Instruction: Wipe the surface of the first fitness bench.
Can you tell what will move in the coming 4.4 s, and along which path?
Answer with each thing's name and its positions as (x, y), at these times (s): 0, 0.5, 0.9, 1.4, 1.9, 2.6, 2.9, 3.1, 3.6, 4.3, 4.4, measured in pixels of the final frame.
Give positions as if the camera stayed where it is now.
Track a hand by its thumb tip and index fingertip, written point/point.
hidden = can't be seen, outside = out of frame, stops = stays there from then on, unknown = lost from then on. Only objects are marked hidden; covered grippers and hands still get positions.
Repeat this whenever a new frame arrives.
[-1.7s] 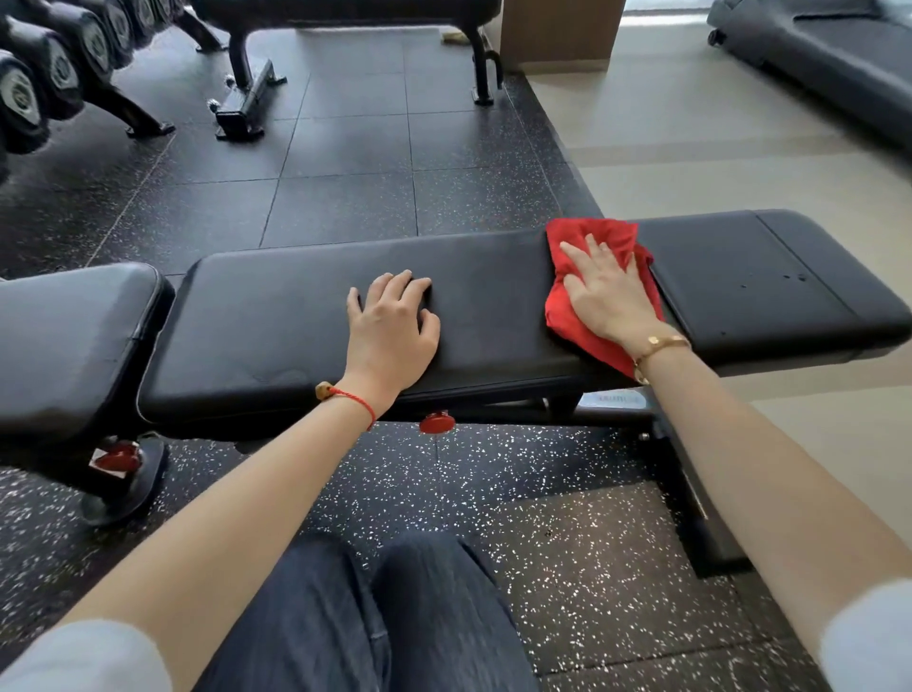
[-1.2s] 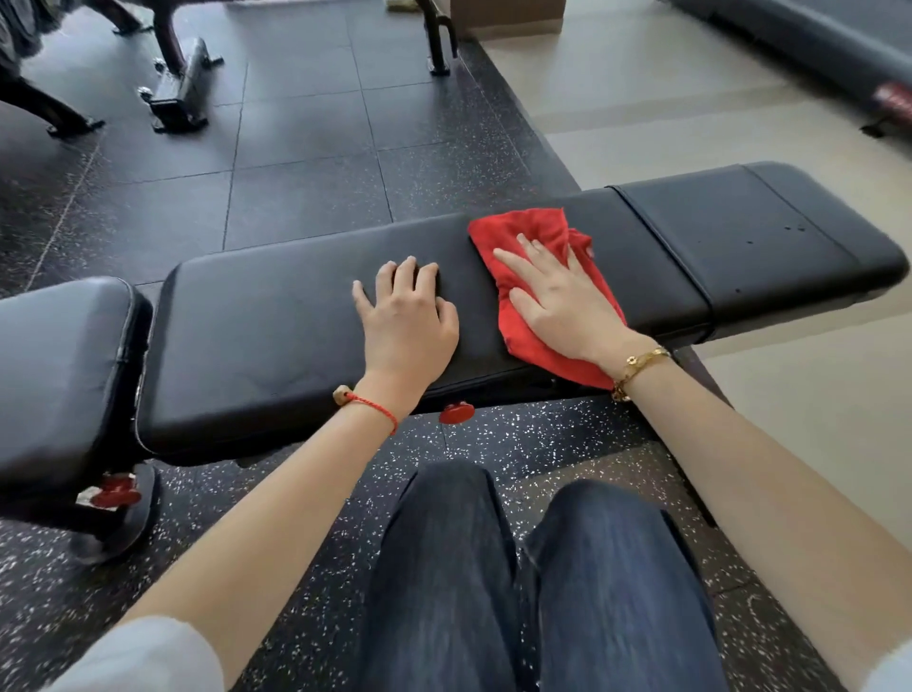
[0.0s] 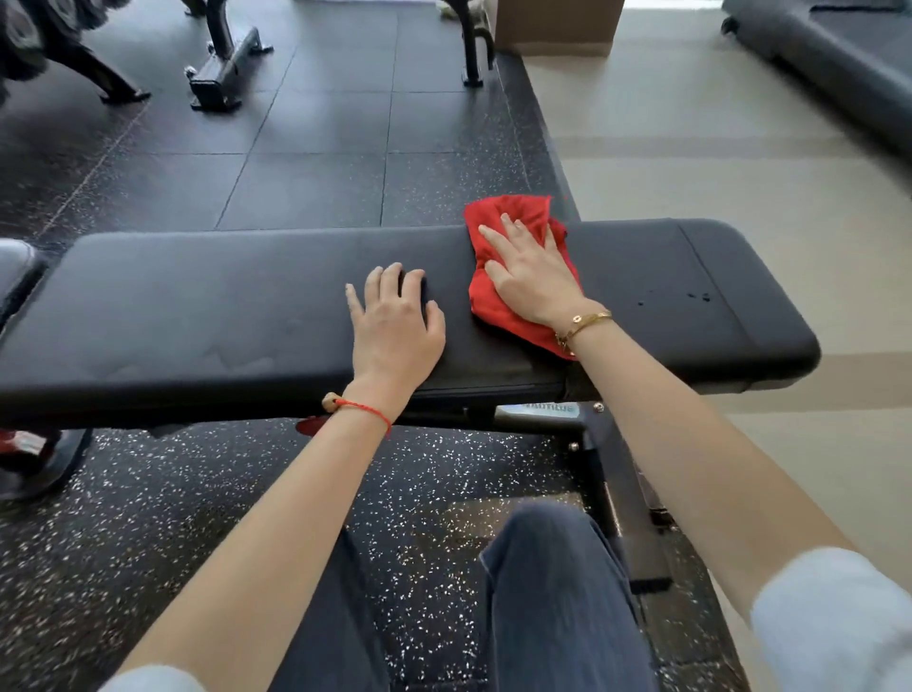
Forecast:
red cleaning cloth: (522, 271) (568, 259) (577, 311) (600, 319) (582, 300) (623, 304) (699, 276) (708, 315) (609, 274) (750, 341) (753, 325)
left hand: (428, 305)/(418, 274) (428, 304)/(419, 275) (425, 306)/(423, 275) (425, 307)/(420, 276) (437, 301)/(439, 277) (496, 298)/(492, 272) stops
right hand: (492, 260)/(486, 224) (540, 246)/(536, 211) (561, 305)/(538, 261) (574, 313)/(554, 267) (551, 294)/(534, 252) (597, 297)/(579, 256) (677, 261)/(667, 225) (679, 298)/(673, 255) (578, 270)/(565, 231) (722, 326)/(713, 280) (728, 303)/(718, 261)

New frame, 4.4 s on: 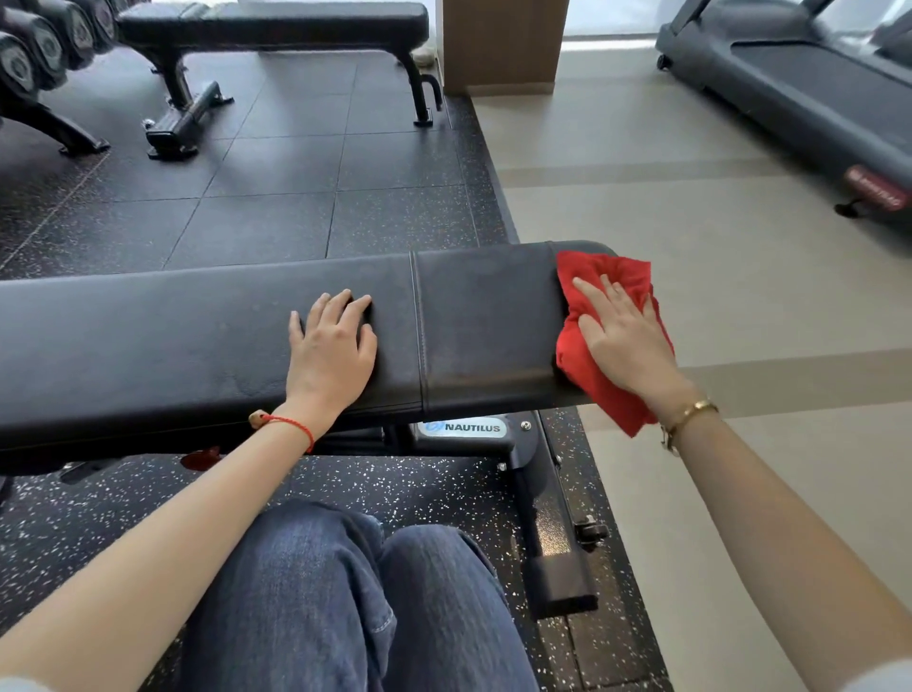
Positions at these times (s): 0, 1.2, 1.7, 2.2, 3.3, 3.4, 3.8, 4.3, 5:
red cleaning cloth: (613, 335) (486, 339) (453, 335) (479, 295) (579, 285) (582, 295) (601, 276) (622, 338) (541, 294)
right hand: (587, 316)/(578, 277) (455, 340)/(437, 296) (417, 330)/(403, 289) (444, 287)/(435, 253) (553, 272)/(547, 241) (558, 280)/(552, 246) (581, 259)/(579, 232) (589, 324)/(579, 284) (512, 280)/(508, 248)

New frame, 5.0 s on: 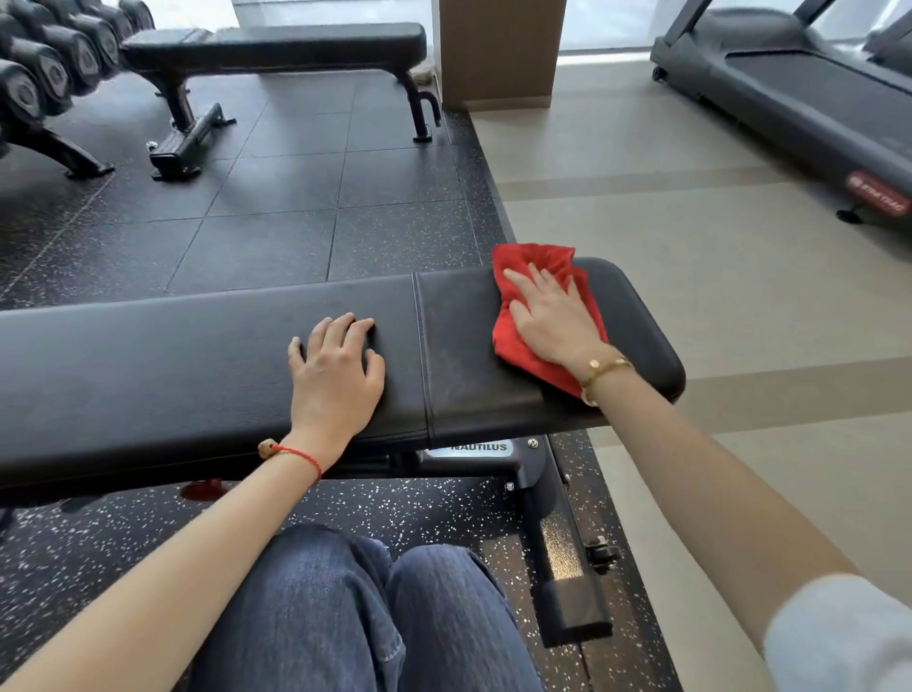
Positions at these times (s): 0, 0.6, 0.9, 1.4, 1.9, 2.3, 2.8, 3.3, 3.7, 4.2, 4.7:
red cleaning cloth: (546, 314) (550, 322) (491, 311) (490, 307) (585, 325) (627, 358) (568, 309) (555, 321) (494, 350) (392, 378) (349, 361)
left hand: (368, 353)/(364, 324) (367, 352)/(365, 323) (367, 351)/(365, 323) (367, 352)/(366, 325) (366, 352)/(366, 324) (366, 353)/(364, 324) (367, 352)/(366, 324) (368, 352)/(364, 323) (333, 351)/(333, 324) (273, 364)/(264, 336) (275, 362)/(265, 337)
right hand: (515, 300)/(511, 268) (522, 306)/(515, 272) (458, 304)/(447, 273) (456, 298)/(447, 267) (562, 309)/(555, 276) (601, 340)/(586, 302) (538, 301)/(525, 271) (519, 306)/(509, 277) (467, 335)/(453, 299) (356, 379)/(330, 341) (305, 362)/(287, 322)

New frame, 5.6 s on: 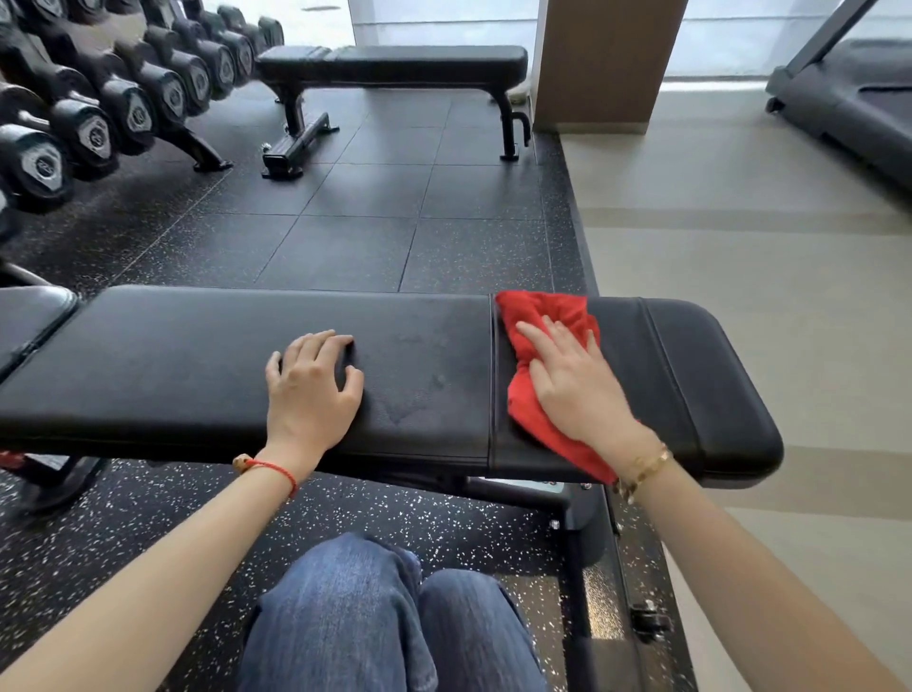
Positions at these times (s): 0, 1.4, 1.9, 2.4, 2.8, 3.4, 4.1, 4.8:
red cleaning cloth: (556, 378) (474, 376) (438, 387) (429, 342) (497, 378) (459, 369) (455, 369) (439, 363)
right hand: (537, 359)/(526, 319) (446, 367)/(425, 331) (404, 386)/(383, 345) (393, 333)/(383, 297) (475, 367)/(458, 326) (466, 334)/(489, 293) (466, 366)/(474, 340) (452, 354)/(451, 303)

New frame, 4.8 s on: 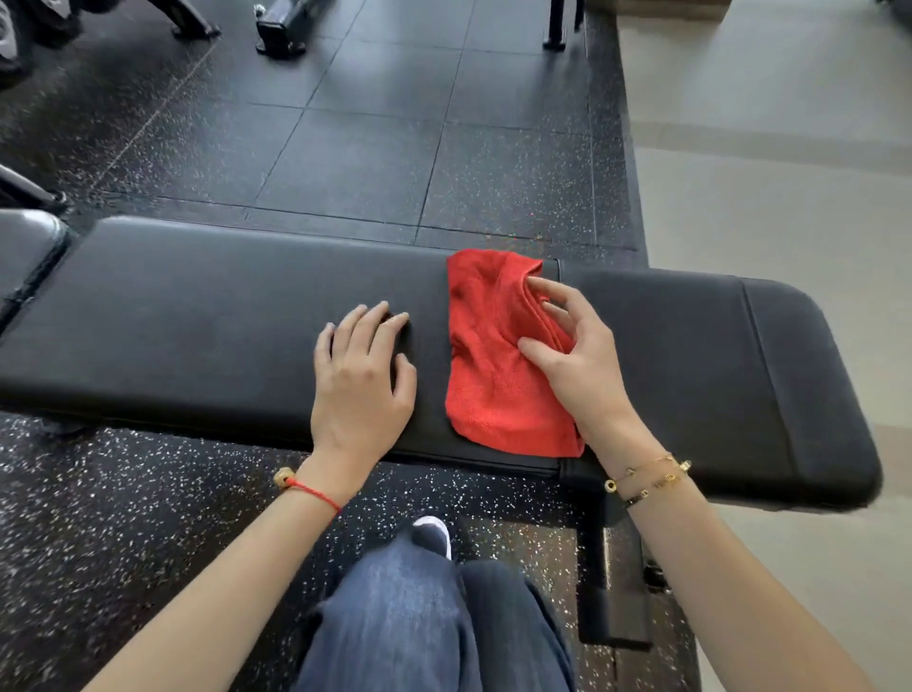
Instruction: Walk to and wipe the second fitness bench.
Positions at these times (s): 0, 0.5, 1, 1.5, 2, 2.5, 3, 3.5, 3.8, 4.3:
red cleaning cloth: (507, 357) (612, 226) hidden hidden hidden hidden outside outside outside outside
left hand: (396, 357)/(396, 320) (346, 271)/(380, 238) unknown
right hand: (524, 347)/(527, 286) (632, 220)/(646, 92) unknown

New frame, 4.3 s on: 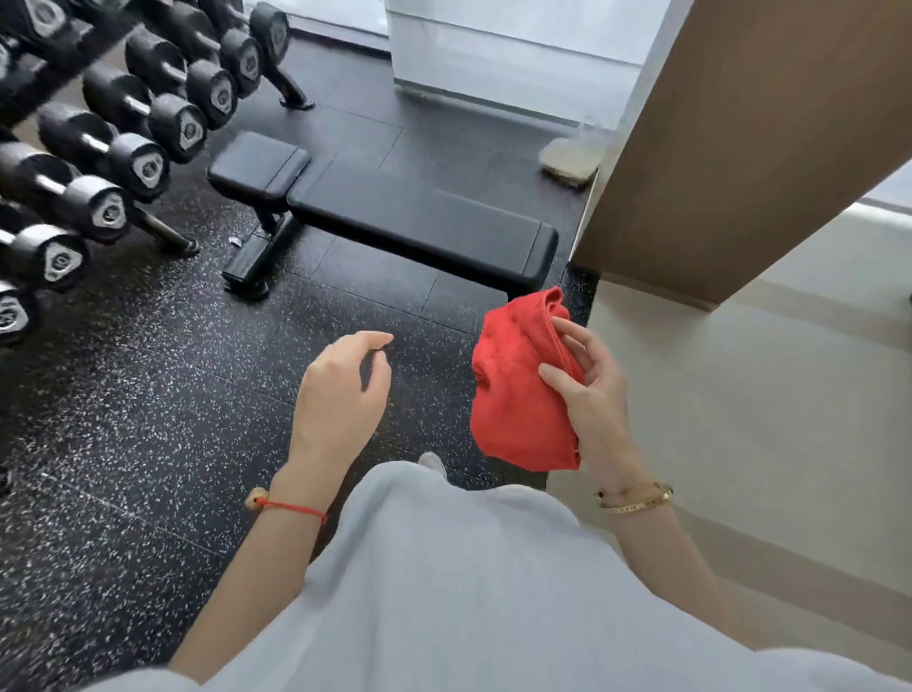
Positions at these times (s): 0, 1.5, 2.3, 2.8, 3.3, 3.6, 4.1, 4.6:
red cleaning cloth: (524, 384) (501, 137) (505, 233) (506, 247) (512, 246) (498, 245) (522, 262) (512, 250)
left hand: (376, 356)/(387, 337) (440, 122)/(449, 117) (459, 230)/(466, 221) (459, 238)/(464, 227) stops
right hand: (539, 371)/(548, 326) (508, 133)/(517, 111) (510, 232)/(519, 213) (500, 242)/(508, 225) (501, 242)/(505, 225) (487, 246)/(489, 229) (513, 258)/(518, 240) (501, 247)/(504, 230)

